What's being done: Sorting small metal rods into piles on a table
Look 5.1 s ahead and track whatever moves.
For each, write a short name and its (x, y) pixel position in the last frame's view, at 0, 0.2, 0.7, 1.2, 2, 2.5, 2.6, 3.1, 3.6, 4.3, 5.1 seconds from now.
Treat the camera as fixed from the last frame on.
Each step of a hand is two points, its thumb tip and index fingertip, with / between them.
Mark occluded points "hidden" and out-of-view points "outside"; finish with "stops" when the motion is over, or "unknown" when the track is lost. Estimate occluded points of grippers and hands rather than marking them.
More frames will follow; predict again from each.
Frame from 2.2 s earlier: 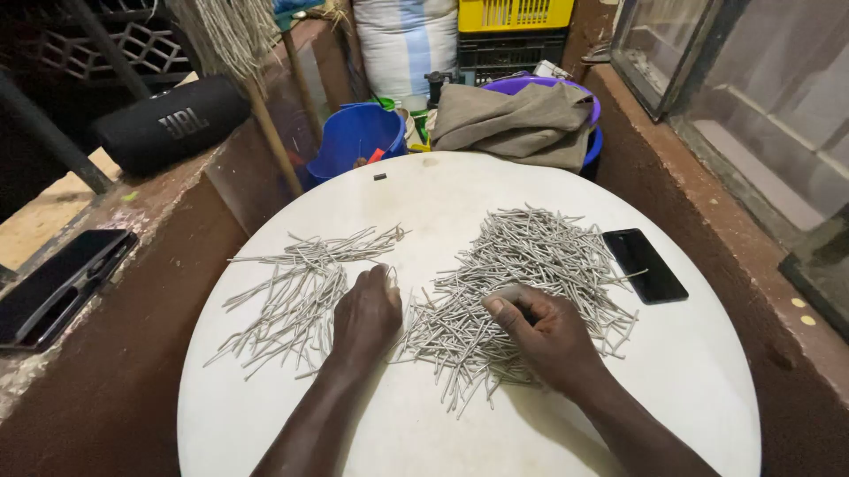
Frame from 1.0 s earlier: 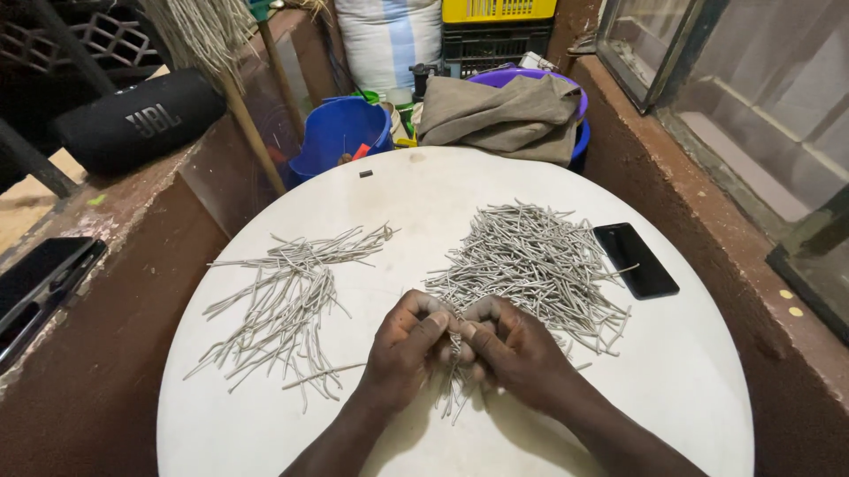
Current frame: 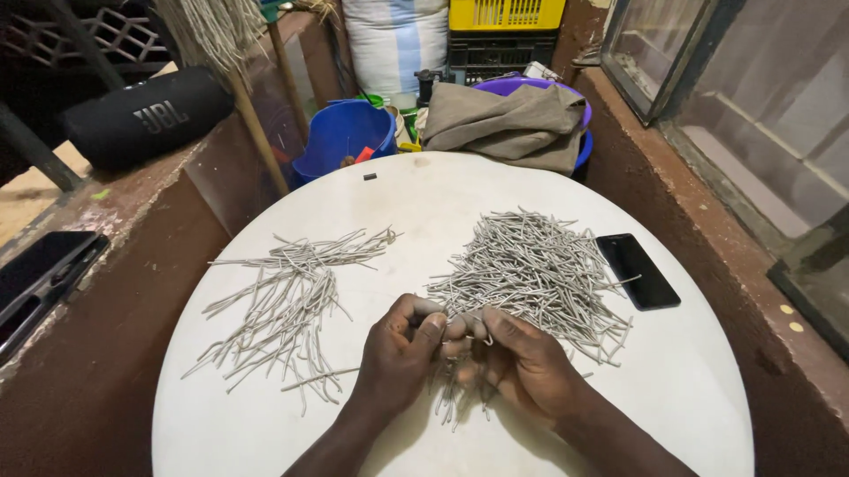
bent grey metal rod: (464, 315) (461, 314) (472, 315) (471, 332) (452, 342) (464, 336) (455, 337) (458, 337) (454, 344) (490, 299) (475, 321)
left hand: (438, 318)/(444, 325) (440, 319)/(447, 326) (450, 327)/(457, 328) (443, 333)/(455, 348) (433, 341)/(453, 347) (444, 339)/(462, 350) (437, 343)/(456, 352) (440, 342)/(457, 354) (446, 359)/(464, 376) (469, 341)/(486, 299) (464, 321)/(452, 339)
right hand: (489, 312)/(453, 330) (493, 312)/(471, 335) (510, 304)/(495, 320) (490, 328)/(508, 354) (462, 337)/(474, 371) (483, 316)/(495, 352) (465, 323)/(482, 362) (467, 320)/(476, 362) (454, 333)/(437, 361) (512, 290)/(491, 296) (489, 320)/(486, 345)

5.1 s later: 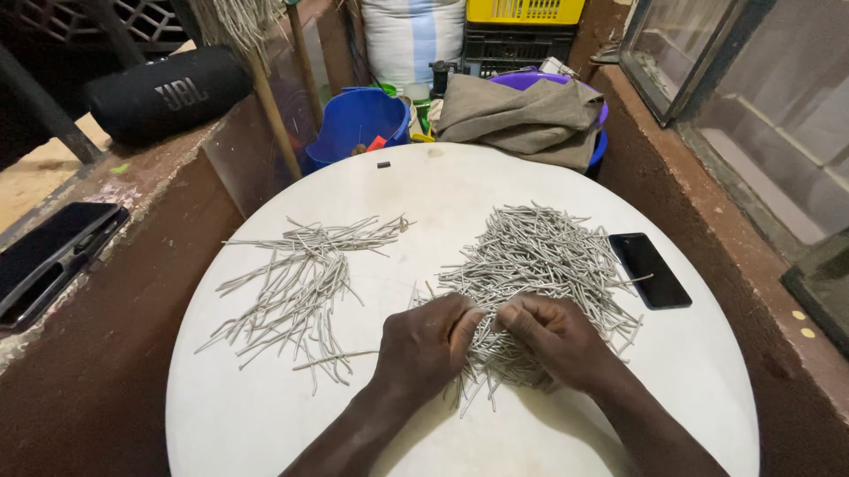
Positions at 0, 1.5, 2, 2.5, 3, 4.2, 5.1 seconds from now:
long grey metal rod: (336, 358) (336, 358) (347, 355) (424, 306) (469, 302) (492, 317) (471, 307)
left hand: (480, 311)/(466, 328) (470, 310)/(479, 286) (342, 338)/(334, 340) (399, 313)/(397, 320) (448, 315)/(444, 325) (477, 334)/(477, 337) (457, 314)/(463, 318)
right hand: (503, 311)/(498, 336) (497, 305)/(516, 336) (516, 285)/(502, 284) (449, 330)/(447, 298) (481, 310)/(494, 332) (502, 312)/(522, 352) (478, 306)/(444, 356)

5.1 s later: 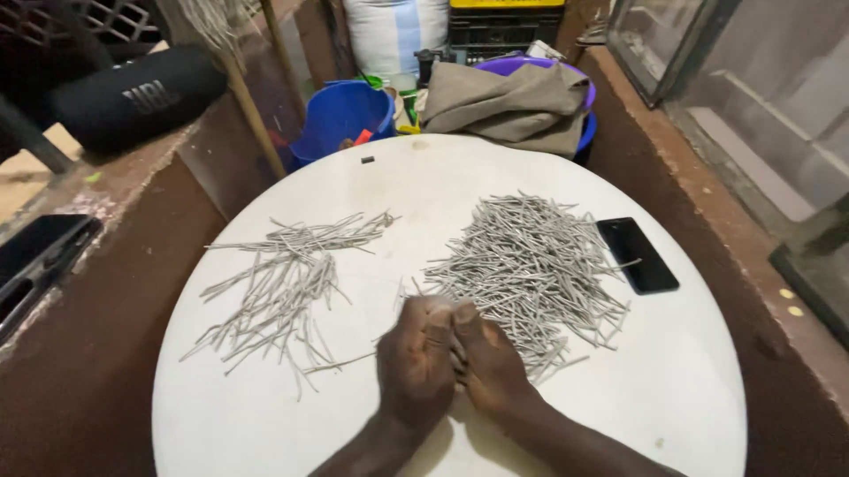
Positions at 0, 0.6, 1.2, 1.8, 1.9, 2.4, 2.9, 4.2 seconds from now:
long grey metal rod: (451, 306) (459, 310) (464, 311) (459, 301) (464, 305) (480, 316) hidden hidden
thin grey metal rod: (341, 363) (341, 363) (341, 363) (341, 363) (341, 363) (341, 363) (341, 363) (431, 293)
left hand: (441, 312)/(449, 315) (450, 317)/(457, 322) (458, 319)/(460, 326) (448, 307)/(458, 319) (454, 314)/(464, 306) (470, 324)/(486, 346) (432, 306)/(440, 295) (431, 306)/(436, 295)
right hand: (464, 302)/(433, 355) (473, 303)/(454, 359) (478, 307)/(445, 345) (467, 302)/(463, 356) (463, 306)/(448, 327) (508, 312)/(507, 354) (511, 253)/(511, 235) (496, 283)/(496, 290)

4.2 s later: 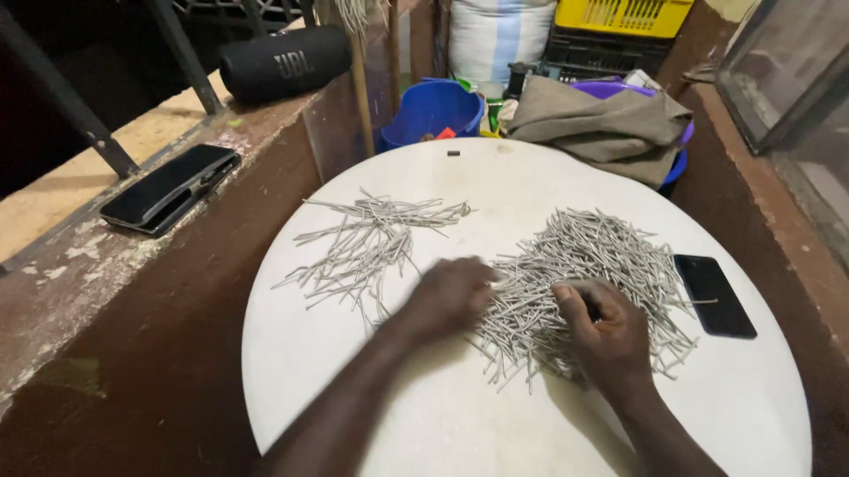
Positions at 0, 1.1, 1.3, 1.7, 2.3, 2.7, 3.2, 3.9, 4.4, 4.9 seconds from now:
thin grey metal rod: (496, 281) (488, 303) (499, 302) (517, 299) (519, 314) (519, 308) (531, 316) (531, 307) (531, 310) (555, 281)
left hand: (491, 295)/(495, 287) (463, 302)/(459, 305) (480, 306)/(485, 299) (504, 298)/(499, 306) (483, 333)/(511, 322) (510, 312)/(514, 308) (503, 332)/(510, 334) (505, 320)/(519, 319) (506, 329)/(506, 331) (542, 290)/(547, 311)
right hand: (559, 286)/(556, 293) (503, 313)/(517, 325) (508, 310)/(521, 337) (525, 305)/(516, 336) (523, 316)/(547, 349) (528, 312)/(514, 341) (537, 318)/(568, 349) (540, 304)/(554, 339) (543, 316)/(550, 340) (579, 279)/(566, 293)

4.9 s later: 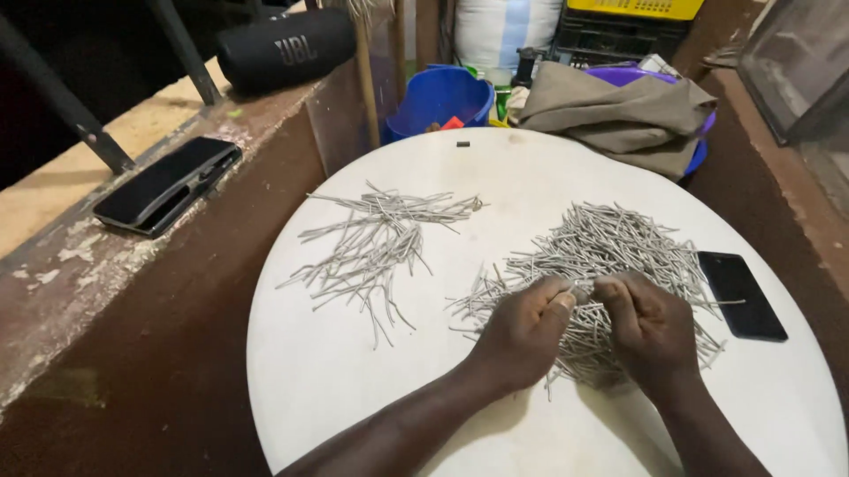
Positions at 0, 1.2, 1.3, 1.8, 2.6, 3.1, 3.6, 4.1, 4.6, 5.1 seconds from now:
twisted grey metal wire: (464, 204) (464, 204) (464, 204) (497, 227) (502, 237) (500, 234) (498, 251) (545, 274) (553, 277) (523, 282)
left hand: (570, 296)/(575, 318) (413, 249)/(398, 246) (414, 248)/(399, 244) (406, 240)/(400, 232) (395, 231)/(391, 233) (390, 227)/(382, 219) (485, 262)/(492, 231) (518, 288)/(517, 296) (539, 300)/(528, 304) (511, 285)/(509, 289)
right hand: (608, 282)/(592, 297) (561, 298)/(557, 286) (558, 304)/(556, 290) (560, 299)/(555, 297) (550, 305)/(548, 303) (512, 248)/(519, 257) (512, 256)/(524, 261) (556, 266)/(552, 285) (557, 267)/(583, 314) (520, 278)/(518, 319)

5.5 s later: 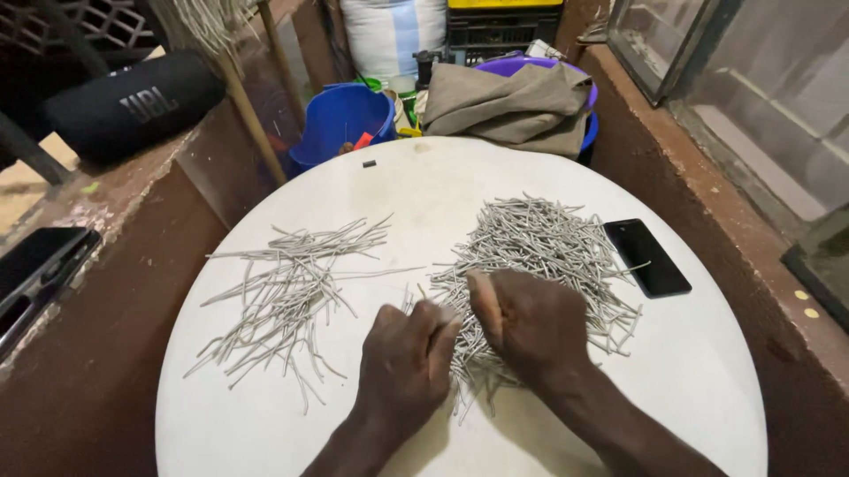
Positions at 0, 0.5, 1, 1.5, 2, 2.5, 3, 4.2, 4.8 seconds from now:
twisted grey metal wire: (463, 305) (455, 308) (494, 259) hidden hidden hidden hidden hidden hidden
long straight grey metal rod: (381, 273) (381, 273) (381, 273) (381, 273) (404, 221) (446, 266) (444, 284) (456, 303) (518, 258)
left hand: (455, 326)/(447, 330) (450, 327)/(440, 334) (470, 299)/(472, 291) (348, 279)/(354, 272) (374, 250)/(383, 243) (423, 286)/(427, 279) (437, 290)/(442, 295) (430, 316)/(431, 318) (410, 305)/(406, 312)
right hand: (475, 283)/(495, 317) (459, 290)/(490, 321) (505, 252)/(524, 289) (481, 267)/(481, 261) (485, 270)/(481, 259) (475, 276)/(482, 268) (446, 292)/(442, 324) (475, 305)/(505, 322) (527, 251)/(532, 267)

